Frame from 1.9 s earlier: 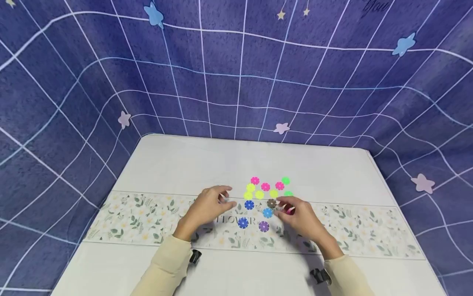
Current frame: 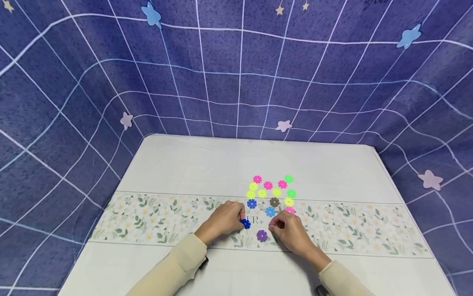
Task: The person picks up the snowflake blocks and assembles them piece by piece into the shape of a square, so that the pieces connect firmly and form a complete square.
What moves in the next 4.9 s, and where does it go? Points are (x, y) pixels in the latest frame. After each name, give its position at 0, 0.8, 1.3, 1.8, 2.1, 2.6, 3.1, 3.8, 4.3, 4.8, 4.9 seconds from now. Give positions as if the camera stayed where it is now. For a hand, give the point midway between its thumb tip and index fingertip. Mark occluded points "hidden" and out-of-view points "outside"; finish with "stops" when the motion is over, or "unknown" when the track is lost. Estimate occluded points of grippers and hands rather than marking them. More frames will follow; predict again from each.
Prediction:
dark blue snowflake block: (246, 223) (245, 224) (244, 224) (243, 217) (248, 201) (250, 196) (251, 197) (252, 198) (254, 198) (248, 200) (248, 201)
purple snowflake block: (262, 236) (262, 235) (263, 235) (264, 234) (267, 201) (263, 197) (264, 196) (263, 197) (264, 197) (258, 199) (259, 200)
left hand: (236, 223) (236, 225) (236, 225) (237, 218) (240, 202) (244, 197) (245, 197) (245, 198) (247, 198) (252, 201) (252, 202)
right hand: (266, 227) (257, 235) (257, 235) (263, 231) (265, 203) (263, 197) (263, 197) (262, 198) (261, 199) (257, 201) (256, 201)

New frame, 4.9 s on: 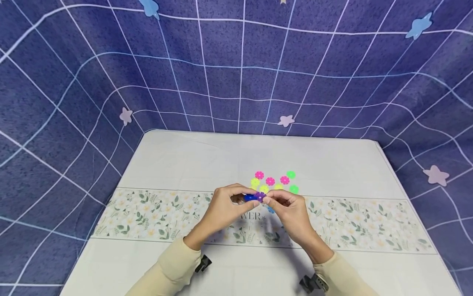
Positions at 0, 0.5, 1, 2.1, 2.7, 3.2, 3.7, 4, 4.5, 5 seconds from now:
dark blue snowflake block: (251, 197) (244, 197) (238, 196) (237, 195) (240, 195) hidden hidden hidden (245, 201) (240, 204)
purple snowflake block: (261, 197) (257, 197) (251, 196) (250, 195) (253, 195) (255, 197) (257, 199) (258, 199) (254, 202) (251, 204)
light blue snowflake block: (271, 209) (271, 209) (271, 209) (272, 210) (268, 195) (265, 198) (266, 201) (266, 201) (262, 204) (260, 204)
left hand: (254, 199) (249, 196) (243, 196) (243, 195) (245, 195) (248, 196) (251, 200) (252, 200) (254, 204) (254, 207)
right hand: (259, 198) (259, 198) (269, 208) (269, 209) (268, 195) (265, 199) (265, 201) (264, 202) (261, 205) (276, 197)

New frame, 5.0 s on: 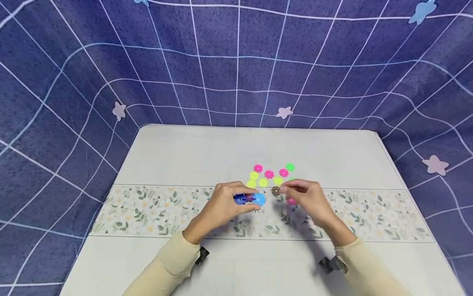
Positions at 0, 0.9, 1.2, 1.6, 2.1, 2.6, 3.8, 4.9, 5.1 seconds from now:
pink snowflake block: (291, 200) (291, 200) (291, 201) (277, 194) (269, 198) (268, 198) (259, 196) stops
yellow snowflake block: (291, 189) (291, 189) (291, 189) hidden hidden hidden hidden (288, 196) (280, 193)
right hand: (276, 191) (288, 201) (289, 200) (275, 195) (268, 199) (266, 199) (279, 189) (286, 196) (279, 194)

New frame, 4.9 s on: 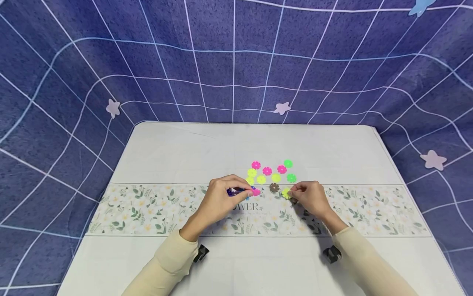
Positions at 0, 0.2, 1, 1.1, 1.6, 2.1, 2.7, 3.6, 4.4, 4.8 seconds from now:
dark blue snowflake block: (231, 192) (231, 191) (231, 191) (231, 191) (230, 192) (228, 192) (229, 194) (222, 212) (243, 217) (239, 215)
purple snowflake block: hidden hidden hidden hidden hidden hidden hidden (229, 205) (244, 208) (241, 207)
light blue snowflake block: hidden hidden hidden hidden hidden hidden (240, 189) (236, 199) (247, 199) (244, 199)
pink snowflake block: (255, 192) (255, 191) (256, 190) (256, 190) (255, 191) (254, 189) (252, 191) (241, 193) (248, 189) (245, 189)
yellow snowflake block: (286, 193) (279, 190) (267, 190) (266, 190) (264, 191) (263, 190) (261, 190) (249, 185) (252, 181) (250, 181)
left hand: (248, 193) (248, 192) (249, 191) (249, 191) (249, 191) (248, 189) (248, 189) (240, 185) stops
right hand: (284, 193) (277, 191) (266, 190) (266, 191) (263, 191) (261, 190) (260, 190) (267, 177) (269, 188) (270, 187)

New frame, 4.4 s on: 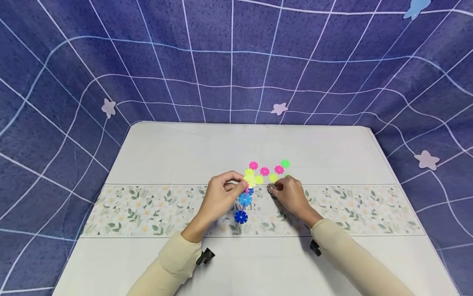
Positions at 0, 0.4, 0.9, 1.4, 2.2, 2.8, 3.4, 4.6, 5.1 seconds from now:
dark blue snowflake block: (241, 217) (237, 215) (238, 212) (241, 211) (239, 224) (246, 227) (251, 229) (239, 215) (239, 211)
purple snowflake block: (242, 208) (239, 207) (240, 204) (242, 204) (242, 214) (246, 215) (249, 221) hidden hidden
light blue snowflake block: (245, 200) (242, 199) (243, 197) (244, 196) (244, 203) (247, 205) (248, 212) (240, 207) (241, 206)
pink snowflake block: (246, 189) (243, 189) (244, 187) (244, 189) (244, 192) (245, 193) (246, 205) hidden hidden
yellow snowflake block: (250, 182) (248, 182) (248, 180) (249, 179) (248, 183) (248, 183) (245, 190) (237, 192) (236, 189)
brown snowflake block: (271, 188) (270, 188) (271, 183) (263, 183) (259, 184) (258, 184) (254, 193) (249, 193) (247, 191)
green snowflake block: (288, 176) (288, 176) (288, 176) (288, 176) (288, 176) (288, 176) (288, 176) (288, 177) (278, 184)
left hand: (241, 184) (240, 183) (241, 182) (241, 182) (240, 186) (242, 188) (250, 195) (244, 196) (243, 193)
right hand: (267, 188) (267, 187) (268, 183) (262, 184) (258, 186) (256, 186) (256, 196) (285, 178) (276, 183)

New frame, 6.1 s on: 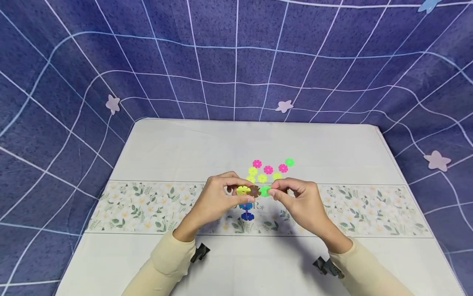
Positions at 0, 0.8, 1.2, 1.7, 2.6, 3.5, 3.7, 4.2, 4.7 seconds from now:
dark blue snowflake block: (248, 216) (244, 219) (246, 227) (245, 228) (236, 218) (234, 218) (233, 217) (237, 215) (238, 209)
purple snowflake block: (247, 211) (244, 215) (245, 221) (245, 222) (236, 213) (234, 213) (233, 212) (236, 211) hidden
light blue snowflake block: (246, 206) (243, 209) (244, 215) (243, 215) (235, 209) (234, 208) (233, 208) (236, 206) hidden
yellow snowflake block: (243, 190) (241, 193) (241, 197) (243, 197) (232, 192) stops
brown snowflake block: (253, 191) (252, 195) (252, 199) (252, 200) (243, 193) (243, 192) (241, 192) (243, 191) (244, 189)
green snowflake block: (265, 191) (261, 194) (261, 197) (261, 199) (254, 194) (253, 193) (251, 193) (254, 191) (254, 190)
yellow snowflake block: (277, 176) (277, 176) (277, 176) (277, 176) (277, 176) (276, 177) (276, 176) (275, 179) (270, 191)
left hand: (249, 193) (246, 197) (247, 202) (248, 203) (244, 197) (244, 196) (242, 196) stops
right hand: (266, 192) (261, 195) (260, 200) (260, 200) (271, 174) (271, 178) (273, 177) (273, 181) (271, 191)

